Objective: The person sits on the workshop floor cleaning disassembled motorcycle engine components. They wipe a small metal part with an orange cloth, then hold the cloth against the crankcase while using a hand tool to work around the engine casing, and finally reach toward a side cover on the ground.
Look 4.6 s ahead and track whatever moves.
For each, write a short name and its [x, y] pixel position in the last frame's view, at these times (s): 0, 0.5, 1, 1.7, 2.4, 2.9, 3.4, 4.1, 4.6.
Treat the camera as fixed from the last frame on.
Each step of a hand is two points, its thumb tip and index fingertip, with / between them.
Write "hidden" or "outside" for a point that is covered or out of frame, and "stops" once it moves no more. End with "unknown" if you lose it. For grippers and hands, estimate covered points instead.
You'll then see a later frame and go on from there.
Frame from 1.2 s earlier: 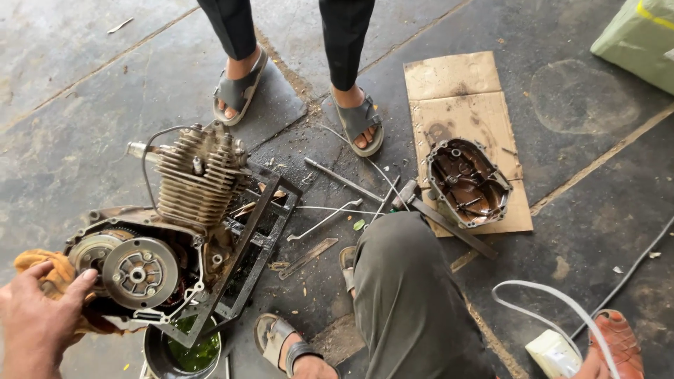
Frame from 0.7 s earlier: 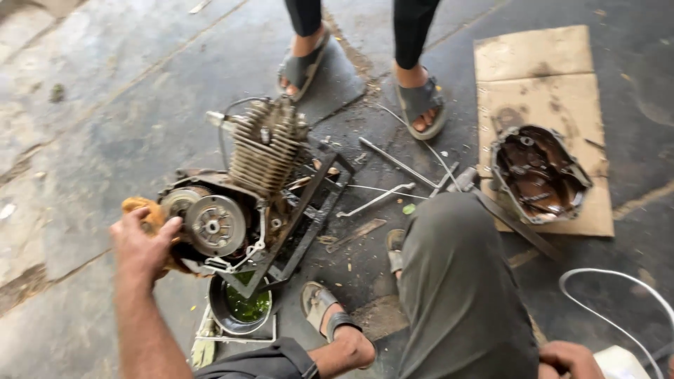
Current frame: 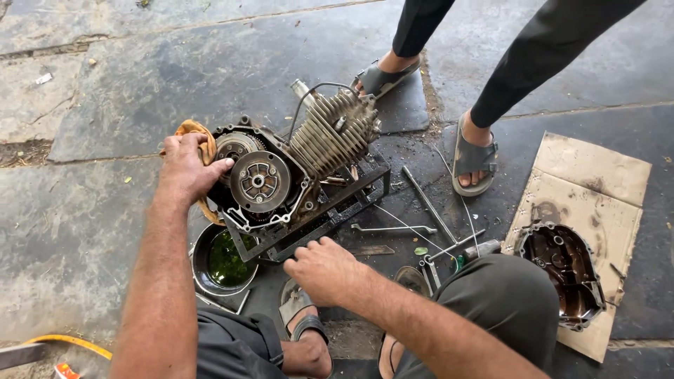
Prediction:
right hand: [313, 283]/[300, 269] [321, 289]/[317, 277] [323, 289]/[316, 278] [323, 288]/[318, 279] [328, 291]/[320, 277] [327, 286]/[321, 277] [329, 287]/[322, 278] stops

